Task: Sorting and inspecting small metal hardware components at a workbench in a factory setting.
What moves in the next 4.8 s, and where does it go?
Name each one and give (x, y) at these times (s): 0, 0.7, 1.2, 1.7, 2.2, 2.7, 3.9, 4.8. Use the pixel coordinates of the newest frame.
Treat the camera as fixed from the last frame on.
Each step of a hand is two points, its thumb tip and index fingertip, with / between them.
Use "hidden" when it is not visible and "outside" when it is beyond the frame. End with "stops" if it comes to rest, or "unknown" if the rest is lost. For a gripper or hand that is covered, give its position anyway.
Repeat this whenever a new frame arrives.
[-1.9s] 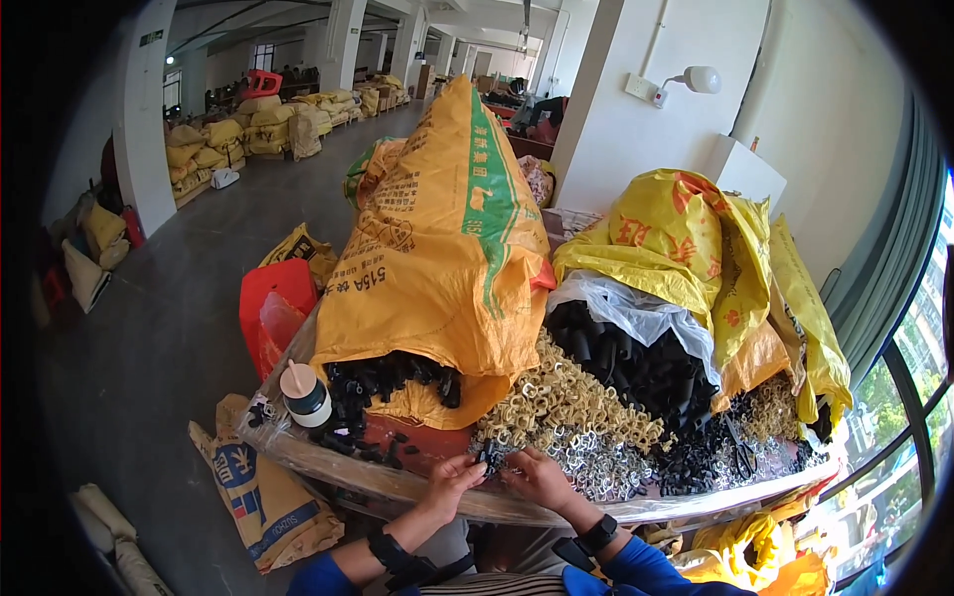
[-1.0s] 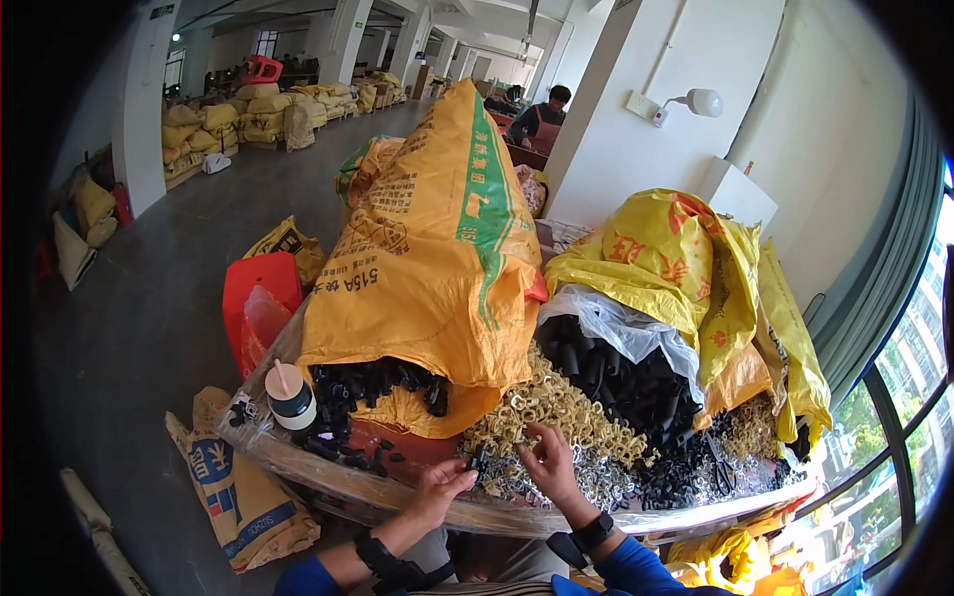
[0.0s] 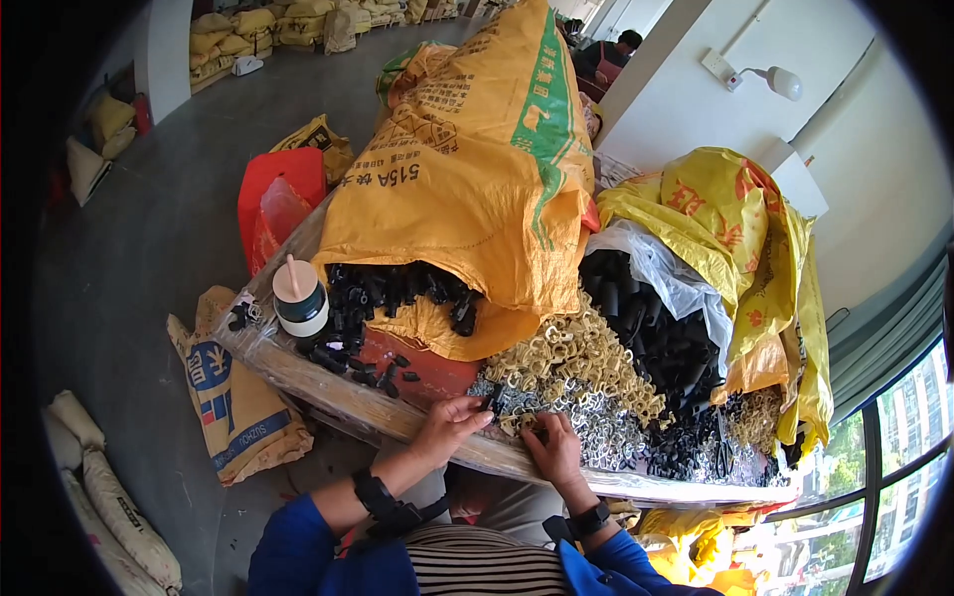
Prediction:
black plastic core piece: (492, 401) (523, 403) (514, 428) (513, 426) (513, 425) (514, 418) (529, 410) (522, 418)
left hand: (487, 416)/(492, 406) (511, 414)/(518, 397) (503, 444)/(509, 425) (508, 439)/(506, 422) (507, 441)/(505, 423) (507, 431)/(508, 420) (524, 424)/(528, 411) (511, 424)/(520, 418)
right hand: (531, 429)/(540, 420) (604, 359)/(608, 357) (528, 442)/(535, 431) (515, 451)/(519, 441) (517, 447)/(522, 437) (532, 425)/(536, 416) (537, 423)/(540, 418) (555, 415)/(551, 409)

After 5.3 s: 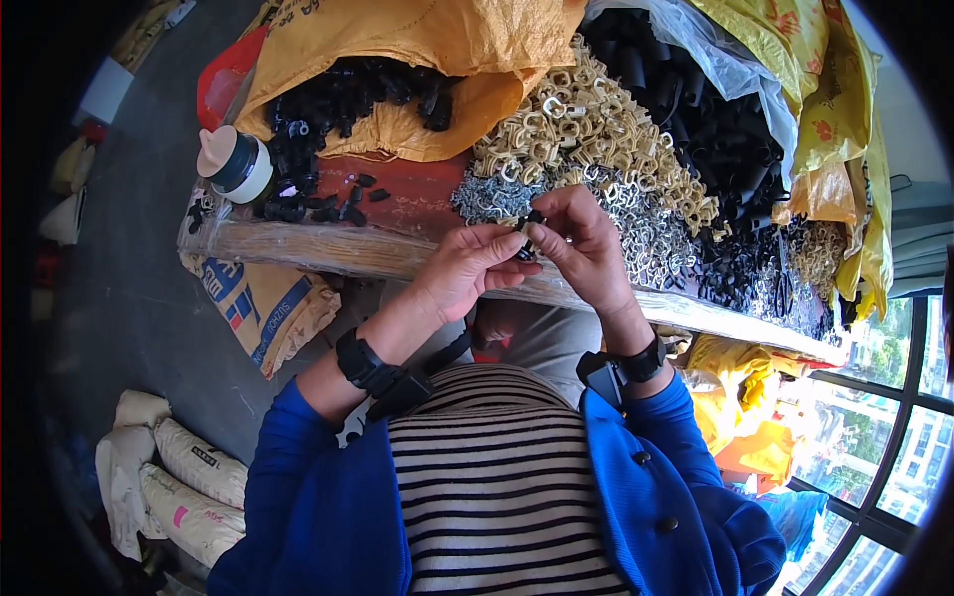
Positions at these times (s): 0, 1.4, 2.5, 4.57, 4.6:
beige plastic clip: (531, 228) (518, 241) (523, 227) (507, 237) (508, 238)
right hand: (534, 229)/(537, 217) (681, 269)/(685, 259) (559, 214)/(558, 207) (625, 88)/(646, 78) (629, 87)/(649, 78)

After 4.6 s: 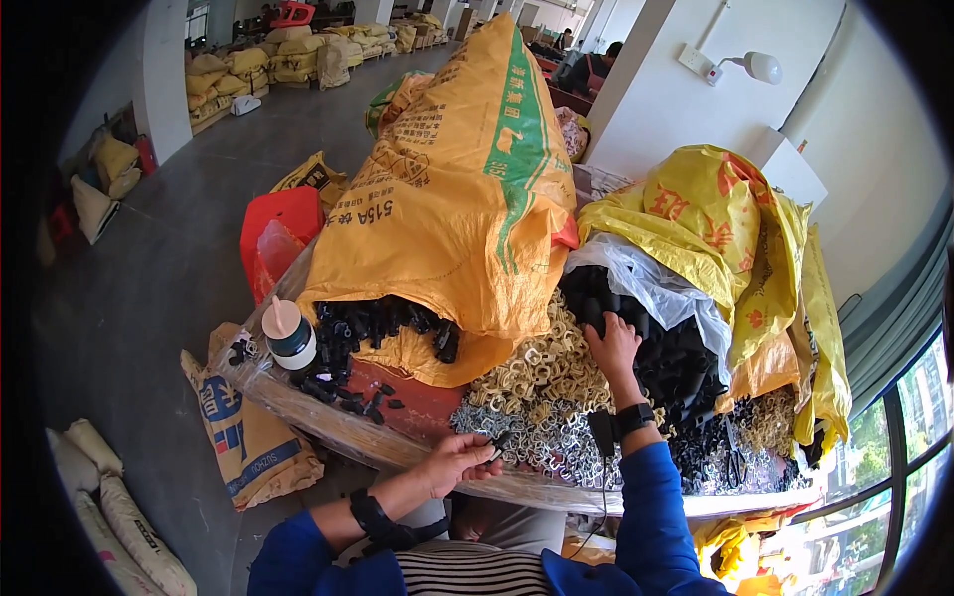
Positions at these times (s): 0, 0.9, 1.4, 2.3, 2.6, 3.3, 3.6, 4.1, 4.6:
black plastic core piece: (496, 446) (496, 428) (486, 453) (481, 462) (489, 467) hidden hidden hidden hidden
black plastic handle sleeve: hidden (532, 429) (514, 454) (501, 470) (512, 480) (579, 491) (660, 530) hidden hidden
left hand: (487, 448)/(497, 449) (476, 426)/(484, 417) (485, 452)/(490, 443) (493, 476)/(490, 434) (502, 483)/(492, 419) (493, 461)/(479, 416) (451, 419)/(447, 391) (423, 362)/(417, 340) (447, 331)/(434, 311)
right hand: (594, 328)/(610, 319) (531, 430)/(525, 413) (500, 472)/(506, 440) (491, 485)/(502, 448) (512, 513)/(496, 445) (587, 489)/(576, 464) (667, 515)/(660, 509) (679, 561)/(690, 555) (597, 478)/(602, 471)

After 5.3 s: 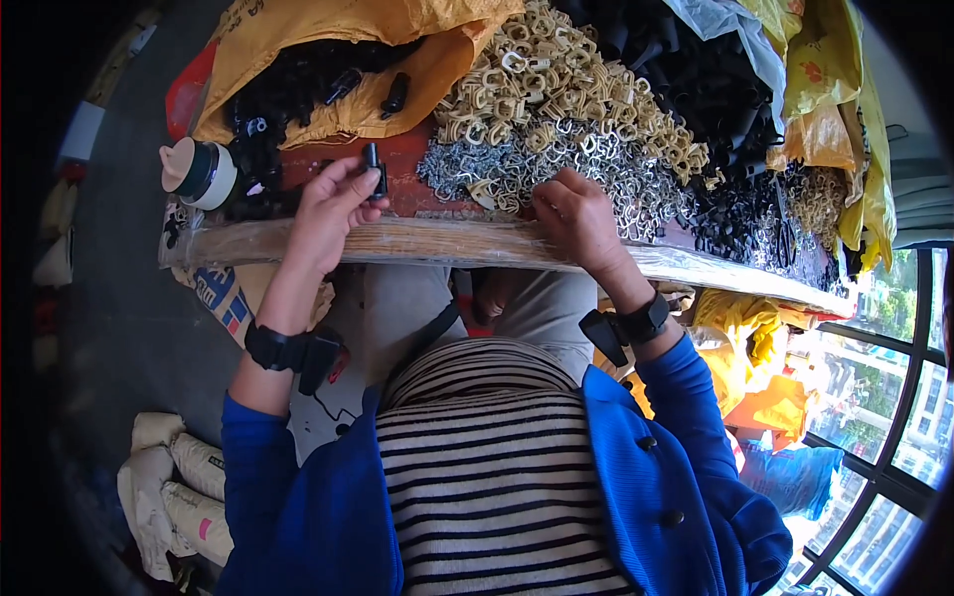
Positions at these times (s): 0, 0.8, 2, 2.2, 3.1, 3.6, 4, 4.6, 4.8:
black plastic core piece: (374, 171) (492, 182) (486, 177) (487, 182) (476, 186) (454, 206) (459, 219) (470, 218) (474, 216)
left hand: (369, 171)/(372, 163) (513, 193)/(510, 184) (508, 178)/(507, 186) (513, 183)/(510, 193) (468, 177)/(483, 192) (455, 196)/(470, 212) (462, 206)/(479, 218) (465, 201)/(479, 208) (470, 198)/(484, 206)
right hand: (543, 200)/(544, 194) (522, 192)/(522, 192) (521, 196)/(525, 193) (524, 201)/(526, 196) (488, 205)/(492, 196) (453, 233)/(455, 222) (472, 227)/(475, 219) (564, 177)/(572, 169) (589, 178)/(603, 173)

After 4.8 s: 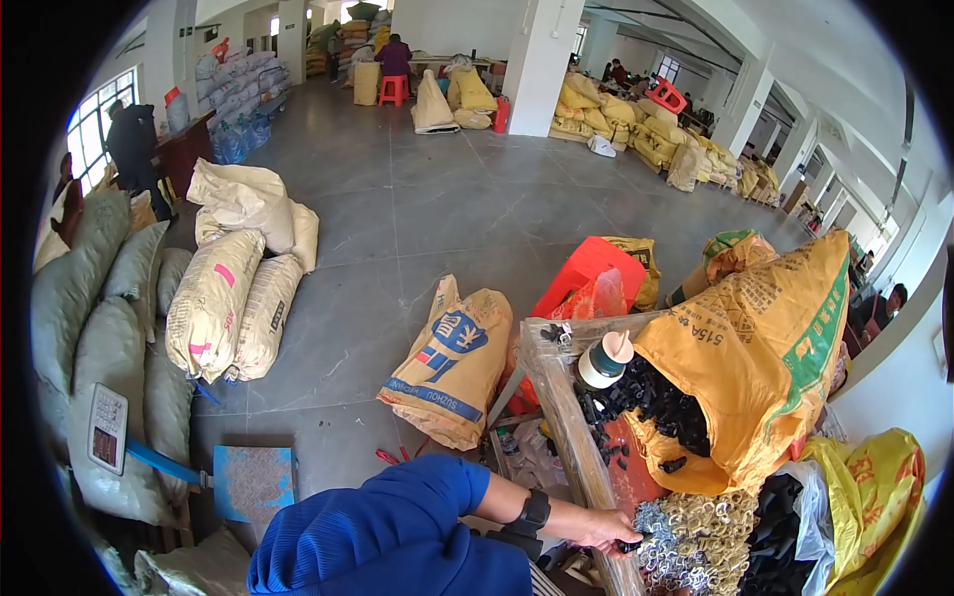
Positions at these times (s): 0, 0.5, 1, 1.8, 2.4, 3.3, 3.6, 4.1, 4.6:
black plastic core piece: (629, 545) (634, 546) (652, 546) (652, 541) (655, 535) (649, 559) (648, 560) (647, 557) (648, 547)
left hand: (640, 538)/(637, 547) (645, 539)/(641, 548) (655, 540)/(655, 546) (655, 533)/(656, 539) (650, 528)/(656, 536) (642, 550)/(648, 556) (641, 557)/(643, 564) (641, 553)/(642, 560) (642, 544)/(645, 550)
right hand: (670, 586)/(676, 590) (701, 588)/(700, 589) (658, 558)/(650, 556) (651, 555)/(652, 553) (674, 552)/(669, 555) (648, 571)/(654, 570) (642, 573)/(647, 574) (653, 563)/(657, 561) (684, 558)/(681, 558)

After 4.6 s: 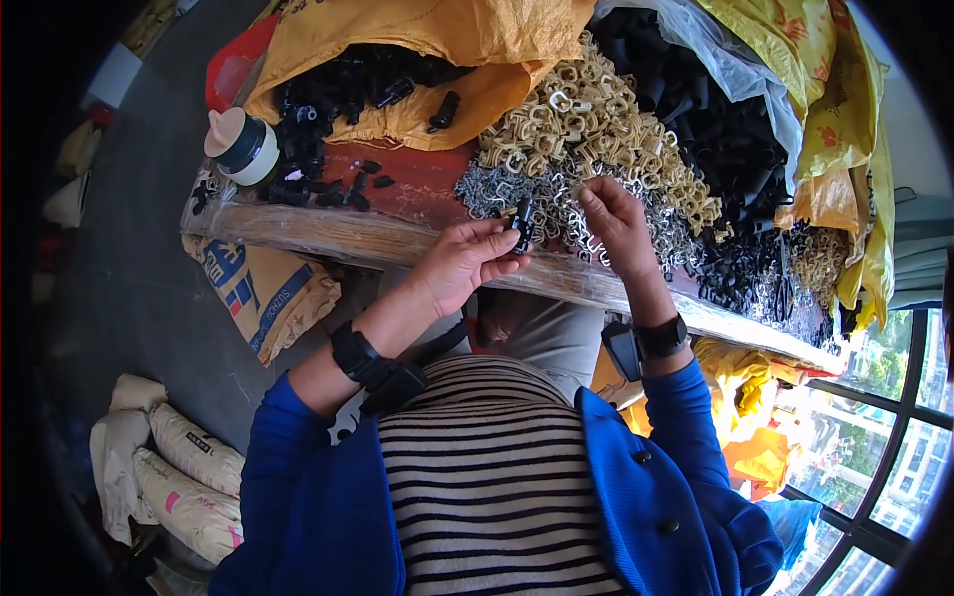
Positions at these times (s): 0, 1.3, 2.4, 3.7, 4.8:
black plastic core piece: (522, 226) (534, 247) (482, 219) (468, 203) (428, 209)
beige plastic clip: (581, 191) (543, 247) (481, 221) (469, 211) (428, 215)
left hand: (509, 231)/(524, 232) (519, 248)/(532, 248) (464, 218)/(484, 222) (449, 210)/(464, 203) (413, 212)/(428, 211)
right hand: (584, 193)/(583, 194) (548, 239)/(556, 243) (574, 189)/(577, 178) (481, 222)/(477, 212) (586, 243)/(584, 227)

